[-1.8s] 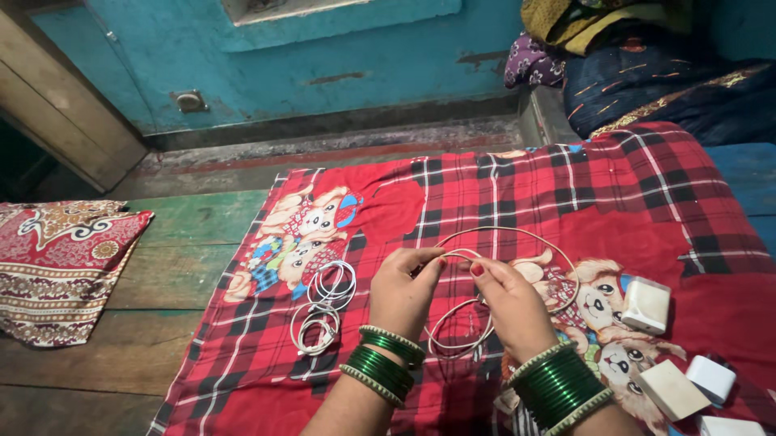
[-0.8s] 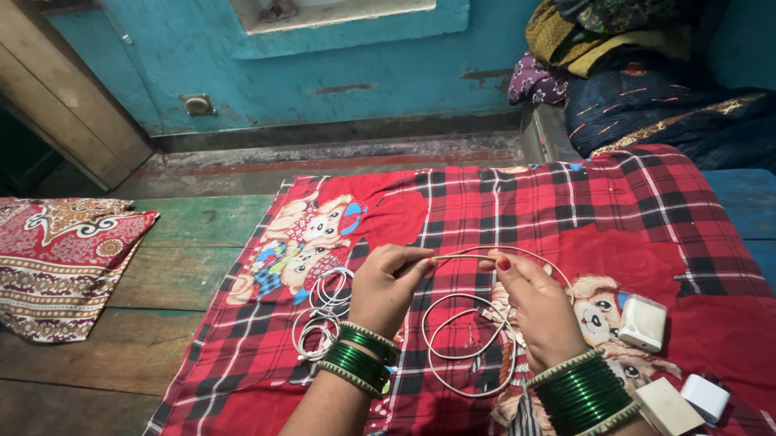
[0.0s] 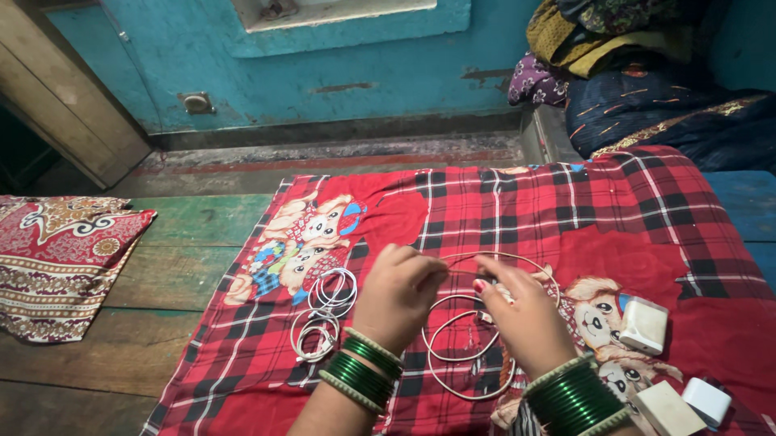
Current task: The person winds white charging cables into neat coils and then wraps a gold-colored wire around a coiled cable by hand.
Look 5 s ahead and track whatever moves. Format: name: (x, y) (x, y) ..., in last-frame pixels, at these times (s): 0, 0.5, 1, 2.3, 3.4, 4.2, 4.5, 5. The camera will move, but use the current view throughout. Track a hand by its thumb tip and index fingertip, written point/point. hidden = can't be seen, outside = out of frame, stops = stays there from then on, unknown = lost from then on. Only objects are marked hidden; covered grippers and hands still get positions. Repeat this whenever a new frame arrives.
gold-colored charging cable: (491, 258) (477, 261) (488, 252) (473, 259) (487, 201) (483, 261) (489, 245) (514, 218)
left hand: (444, 275)/(443, 271) (451, 273)/(452, 261) (412, 271)/(412, 263) (458, 264)/(455, 250) (411, 237)/(409, 227) (466, 268)/(467, 254) (441, 264)/(446, 249) (403, 239)/(404, 225)
right hand: (483, 288)/(482, 258) (501, 277)/(489, 264) (557, 251)/(541, 240) (495, 271)/(484, 257) (508, 261)/(543, 211) (506, 267)/(494, 252) (536, 247)/(521, 237) (624, 222)/(609, 211)

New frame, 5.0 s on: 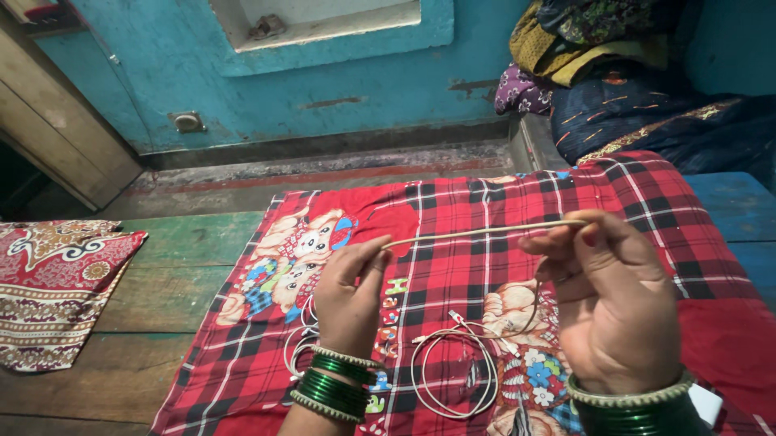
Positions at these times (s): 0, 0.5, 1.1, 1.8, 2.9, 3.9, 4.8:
gold-colored charging cable: (491, 231) (450, 204) (467, 209) (427, 226) (465, 240) (453, 270) (467, 264)
left hand: (386, 256)/(387, 242) (390, 256)/(390, 246) (430, 262)/(435, 247) (410, 242)/(421, 227) (382, 276)/(379, 256) (452, 298)/(457, 278) (460, 304)/(447, 258)
right hand: (592, 232)/(578, 222) (482, 278)/(492, 246) (468, 290)/(503, 246) (438, 320)/(437, 291) (465, 305)/(462, 296) (477, 305)/(457, 293) (470, 288)/(469, 278)

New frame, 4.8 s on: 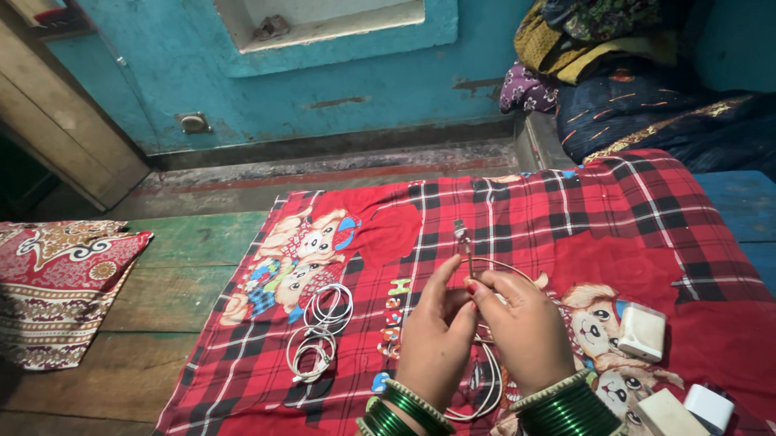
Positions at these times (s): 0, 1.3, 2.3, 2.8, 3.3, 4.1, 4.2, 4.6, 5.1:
gold-colored charging cable: (478, 266) (473, 273) (451, 274) (462, 276) (485, 295) (487, 312) (487, 311) (472, 304) (473, 301)
left hand: (471, 307)/(457, 260) (451, 284)/(453, 272) (421, 279)/(428, 273) (439, 282)/(447, 277) (471, 308)/(477, 300) (480, 321)/(488, 308) (477, 315)/(480, 307) (453, 289)/(462, 279) (452, 292)/(461, 280)
right hand: (480, 291)/(480, 281) (479, 291)/(469, 274) (457, 288)/(451, 258) (487, 295)/(480, 263) (499, 307)/(495, 264) (486, 328)/(505, 251) (483, 324)/(505, 247) (482, 312)/(476, 289) (492, 307)/(481, 294)

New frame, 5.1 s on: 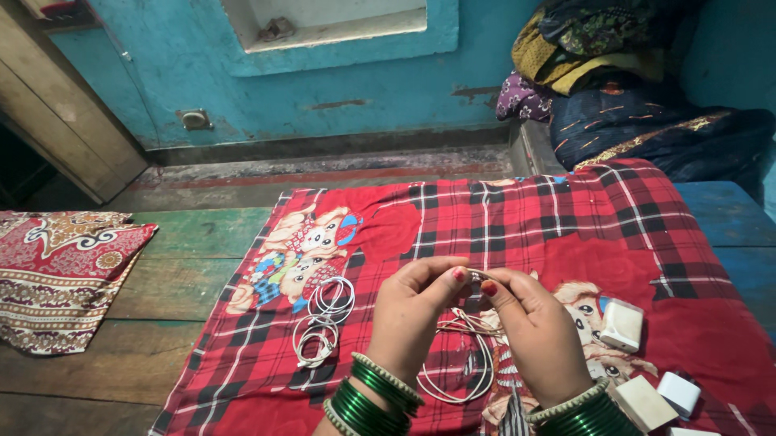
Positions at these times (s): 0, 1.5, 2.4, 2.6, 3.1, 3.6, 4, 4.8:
gold-colored charging cable: (474, 282) (480, 279) (481, 282) (481, 282) (490, 289) (490, 291) (481, 291) (488, 289)
left hand: (456, 273)/(463, 264) (459, 274)/(469, 258) (464, 283)/(475, 261) (466, 283)/(474, 262) (472, 289)/(478, 272) (469, 289)/(471, 272) (455, 281)/(455, 262) (457, 296)/(480, 265)
right hand: (491, 288)/(480, 278) (494, 287)/(482, 274) (485, 292)/(476, 280) (483, 293)/(474, 286) (478, 301)/(484, 310) (483, 306)/(488, 314) (478, 312)/(478, 308) (480, 301)/(478, 303)

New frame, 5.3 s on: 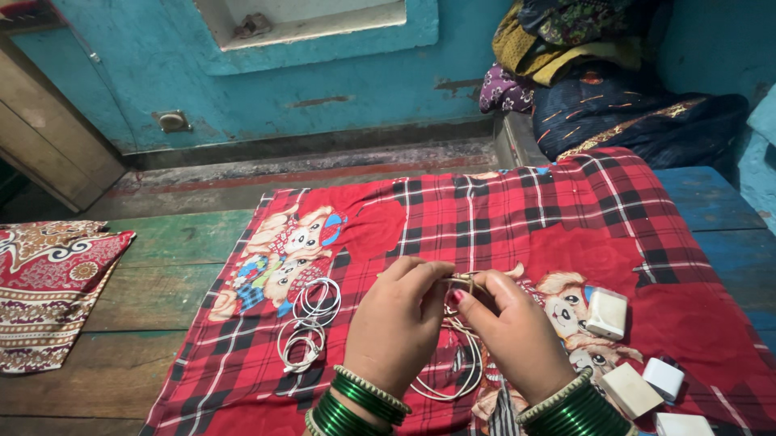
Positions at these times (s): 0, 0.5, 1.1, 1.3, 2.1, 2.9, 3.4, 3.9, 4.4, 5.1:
left hand: (443, 288)/(449, 271) (451, 284)/(459, 272) (422, 265)/(425, 248) (428, 263)/(432, 247) (451, 303)/(460, 261) (439, 280)/(440, 263) (444, 276)/(440, 258) (442, 269)/(446, 257) (449, 294)/(457, 273) (458, 310)/(461, 271)
right hand: (460, 297)/(461, 294) (460, 308)/(461, 301) (462, 308)/(468, 302) (462, 313)/(468, 304) (476, 299)/(466, 294) (465, 311)/(472, 312) (478, 290)/(466, 275) (480, 286)/(461, 278) (480, 288)/(461, 272) (481, 291)/(469, 289)

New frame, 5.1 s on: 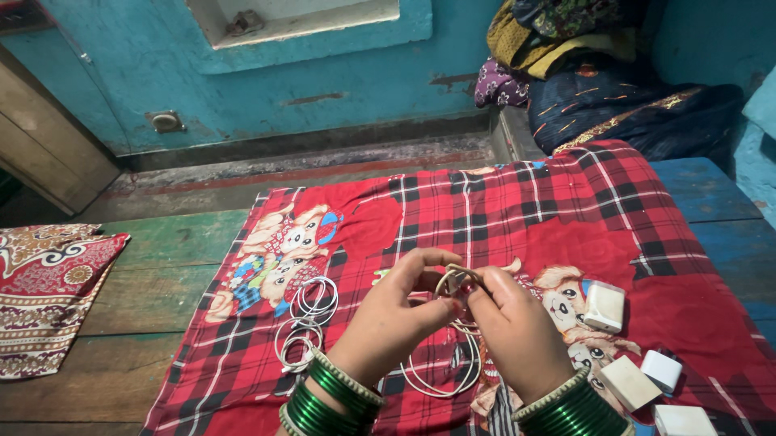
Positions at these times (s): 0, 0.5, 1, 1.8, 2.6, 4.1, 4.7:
left hand: (450, 307)/(453, 268) (442, 288)/(445, 267) (444, 289)/(452, 279) (425, 263)/(431, 259) (431, 287)/(433, 261) (431, 264)/(441, 257) (442, 262)/(455, 258)
right hand: (473, 288)/(462, 286) (466, 290)/(463, 282) (468, 295)/(464, 277) (471, 284)/(457, 274) (482, 285)/(467, 279) (468, 284)/(465, 270) (488, 279)/(481, 269)

